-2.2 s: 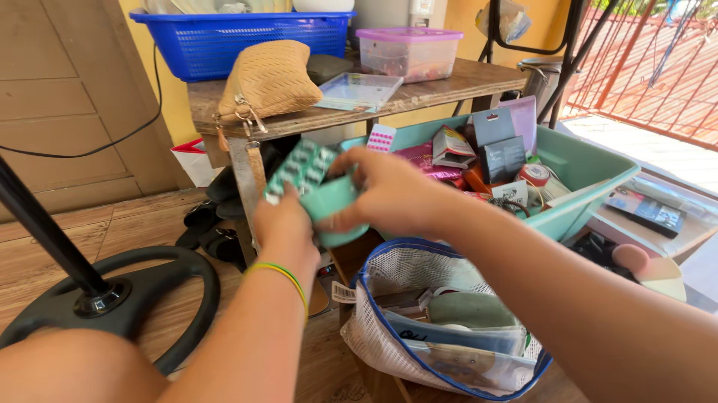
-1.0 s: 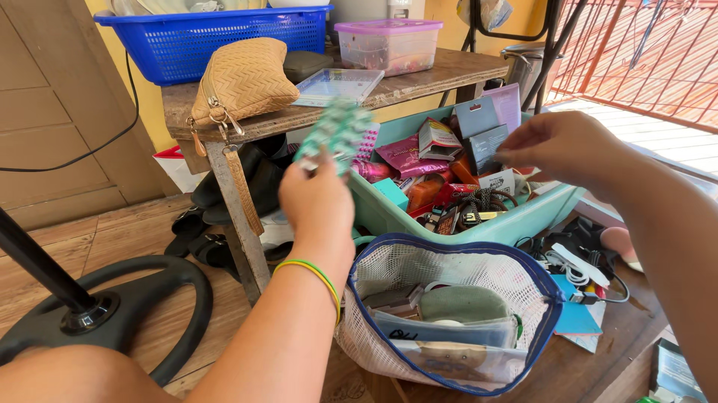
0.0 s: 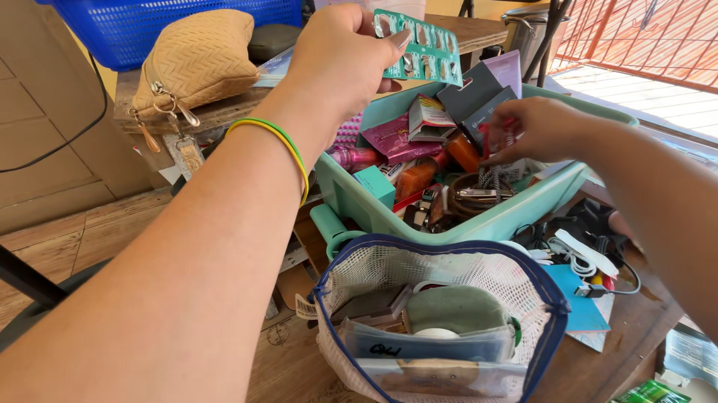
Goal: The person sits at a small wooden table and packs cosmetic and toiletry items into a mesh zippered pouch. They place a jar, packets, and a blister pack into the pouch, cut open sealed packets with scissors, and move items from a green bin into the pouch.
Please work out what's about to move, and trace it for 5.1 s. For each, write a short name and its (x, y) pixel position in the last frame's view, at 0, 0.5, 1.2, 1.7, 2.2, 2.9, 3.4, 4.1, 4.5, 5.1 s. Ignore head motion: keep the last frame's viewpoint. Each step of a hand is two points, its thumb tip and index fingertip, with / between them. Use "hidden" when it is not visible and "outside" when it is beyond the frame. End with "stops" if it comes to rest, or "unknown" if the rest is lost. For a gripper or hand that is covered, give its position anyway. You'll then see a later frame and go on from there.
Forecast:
green blister pack: (418, 49) (408, 42) (387, 42) (398, 43) (448, 66) (400, 65) (387, 71) (348, 68) (347, 71) (362, 77)
coiled braided cord: (477, 196) (468, 197) (460, 166) (518, 87) (606, 202) (587, 223) (574, 237) stops
small teal box: (375, 186) (375, 186) (375, 186) (375, 186) (375, 186) (375, 186) (375, 186) (375, 186) (396, 174) (524, 99)
small white printed tag: hidden hidden hidden (432, 212) (432, 212) (427, 205) (514, 106) hidden hidden hidden
red sachet: (499, 137) (444, 165) stops
left hand: (404, 40)/(385, 50) (397, 29)/(388, 29) (372, 35)/(361, 35) (382, 32)/(369, 40) (422, 56)/(405, 55) (377, 61)/(359, 47) (366, 62)/(345, 50) (337, 60)/(311, 49) (338, 59)/(311, 51) (354, 64)/(334, 54)
right hand: (489, 166)/(489, 145) (478, 182)/(501, 176) (464, 147)/(478, 144) (538, 67)/(526, 82) (635, 192)/(612, 197) (438, 218)/(417, 185) (531, 103)/(523, 99) (406, 168)/(415, 152) (400, 203)/(399, 151) (558, 74)/(513, 95)

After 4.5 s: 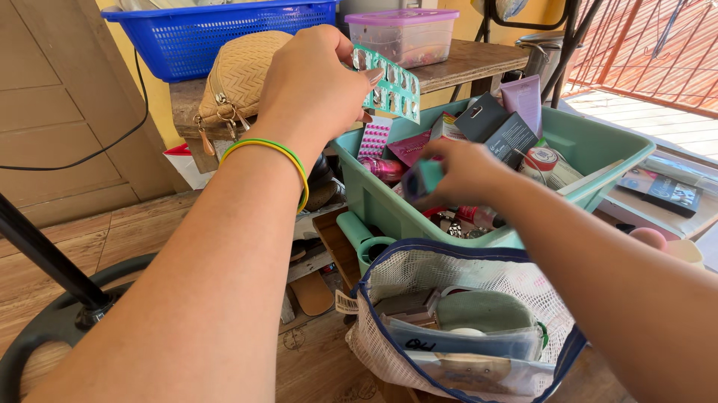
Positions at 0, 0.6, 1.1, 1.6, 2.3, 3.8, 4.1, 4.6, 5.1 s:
green blister pack: (387, 85) (399, 90) (452, 129) (426, 127) (392, 112) (354, 98) (359, 99) (364, 100) (381, 107)
small teal box: (423, 180) (548, 115) (658, 282) (579, 344) hidden hidden hidden hidden hidden
white and yellow carton: hidden hidden hidden hidden (408, 190) (408, 190) (405, 189) (422, 140) (412, 176)
left hand: (381, 74)/(356, 66) (394, 79)/(375, 70) (444, 116)/(427, 101) (412, 110)/(393, 95) (370, 104)/(358, 73) (340, 87)/(319, 65) (340, 89)/(325, 66) (350, 86)/(329, 64) (370, 96)/(347, 73)
right hand: (423, 209)/(422, 161) (578, 95)/(535, 113) (640, 265)/(618, 228) (571, 360)/(555, 267) (443, 183)/(442, 149) (426, 219)/(393, 191) (418, 214)/(394, 197) (435, 150)/(430, 129) (422, 195)/(411, 166)

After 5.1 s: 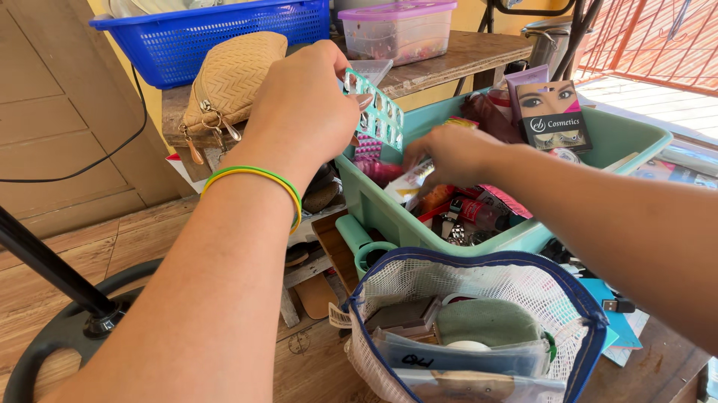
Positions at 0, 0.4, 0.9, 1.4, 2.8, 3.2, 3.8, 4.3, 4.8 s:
green blister pack: (376, 110) (404, 118) (426, 117) (419, 117) (445, 120) (526, 89) (556, 68) (588, 39) (615, 43)
pink foil packet: (507, 201) (507, 201) (505, 194) (463, 218) (425, 168) (425, 168) hidden hidden hidden
black-handled scissors: hidden hidden hidden hidden hidden hidden (676, 167) (556, 255) (571, 303)
left hand: (364, 98)/(340, 76) (387, 106)/(373, 82) (398, 102)/(395, 78) (392, 103)/(388, 77) (414, 105)/(417, 83) (482, 88)/(474, 91) (498, 95)/(504, 98) (474, 95)/(485, 85) (489, 105)/(490, 96)
right hand: (424, 198)/(412, 168) (455, 157)/(455, 145) (502, 204)/(538, 198) (470, 230)/(511, 203) (576, 168)/(577, 167) (588, 174)/(612, 169) outside/(688, 172) (656, 223)/(610, 268) (619, 375)/(568, 373)

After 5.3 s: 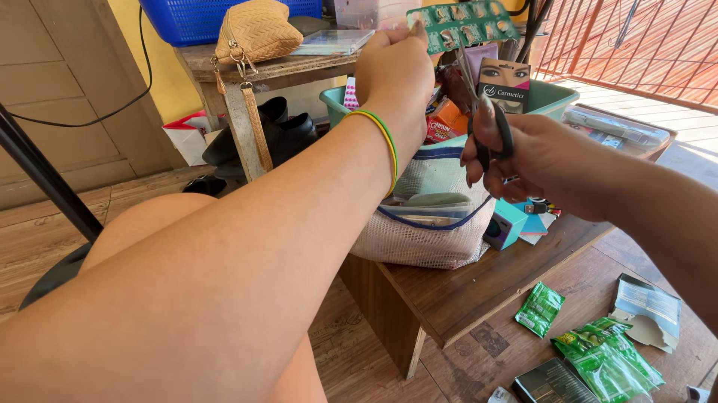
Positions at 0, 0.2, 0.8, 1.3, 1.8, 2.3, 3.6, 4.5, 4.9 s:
green blister pack: (462, 25) (481, 25) (500, 32) (499, 31) (501, 30) (508, 21) (538, 28) (475, 62) (504, 49)
black-handled scissors: (479, 110) (479, 100) (493, 80) (492, 77) (487, 84) (481, 84) (500, 76) (488, 80) (509, 54)
left hand: (421, 21)/(423, 42) (437, 24)/(438, 48) (453, 34)/(454, 50) (453, 34)/(455, 49) (454, 25)/(455, 48) (453, 18)/(424, 25) (488, 19)/(475, 54) (442, 51)/(424, 73) (460, 13)/(447, 44)
right hand: (477, 112)/(474, 160) (498, 90)/(472, 145) (523, 66)/(483, 141) (519, 66)/(483, 140) (505, 82)/(483, 145) (479, 97)/(476, 139) (505, 63)/(488, 125) (517, 69)/(509, 138) (564, 32)/(525, 118)

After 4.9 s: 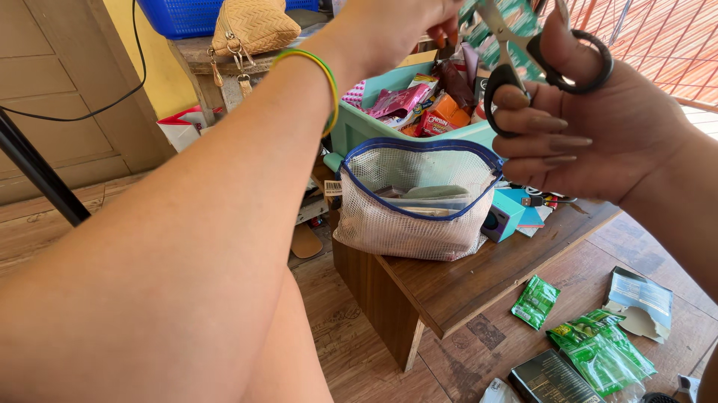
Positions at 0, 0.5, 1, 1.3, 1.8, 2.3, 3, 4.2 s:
green blister pack: (505, 39) (500, 41) (479, 66) (477, 66) (481, 58) (484, 59) (471, 60) (513, 72)
black-handled scissors: (510, 43) (519, 33) (513, 55) (509, 48) (509, 43) (510, 54) (499, 54) (598, 84)
left hand: (461, 2)/(447, 34) (441, 15)/(437, 16) (459, 7)/(433, 43) (454, 13)/(419, 45) outside/(430, 35) outside/(463, 11) outside/(447, 26) (439, 28)/(442, 55)
right hand: (567, 20)/(526, 108) (583, 6)/(552, 89) (551, 43)/(527, 125) (557, 33)/(522, 123) (549, 31)/(523, 114) (541, 50)/(521, 121) (533, 51)/(498, 123) (546, 108)/(540, 102)

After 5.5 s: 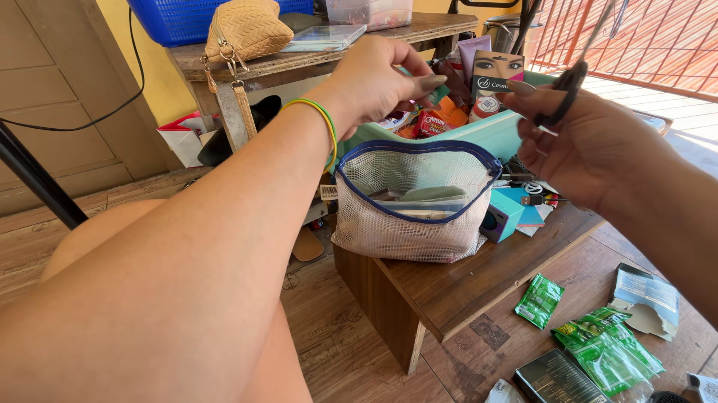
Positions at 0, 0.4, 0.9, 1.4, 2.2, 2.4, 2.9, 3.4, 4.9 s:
pink foil packet: (398, 103) (398, 103) (398, 103) (398, 103) (398, 103) (398, 103) (398, 103) (414, 65) (464, 102)
black-handled scissors: (574, 69) (531, 91) (541, 67) (594, 67) (680, 68) (668, 69) (611, 86) (571, 102) (575, 64)
small green blister piece: (438, 92) (480, 87) (439, 55) hidden hidden hidden (517, 242) stops
left hand: (442, 82)/(430, 83) (480, 94)/(473, 77) (440, 63)/(444, 29) (477, 111)/(482, 94) (528, 248)/(531, 247) (566, 222)/(574, 215) (393, 110)/(373, 79) (401, 72)/(396, 71) (453, 72)/(451, 79)
right hand: (521, 91)/(516, 93) (504, 81)/(492, 88) (505, 77)/(499, 86) (552, 72)/(541, 83) (627, 82)/(619, 89) (619, 78)/(609, 83) (608, 73)/(566, 120) (556, 102)/(533, 138) (526, 94)/(536, 96)

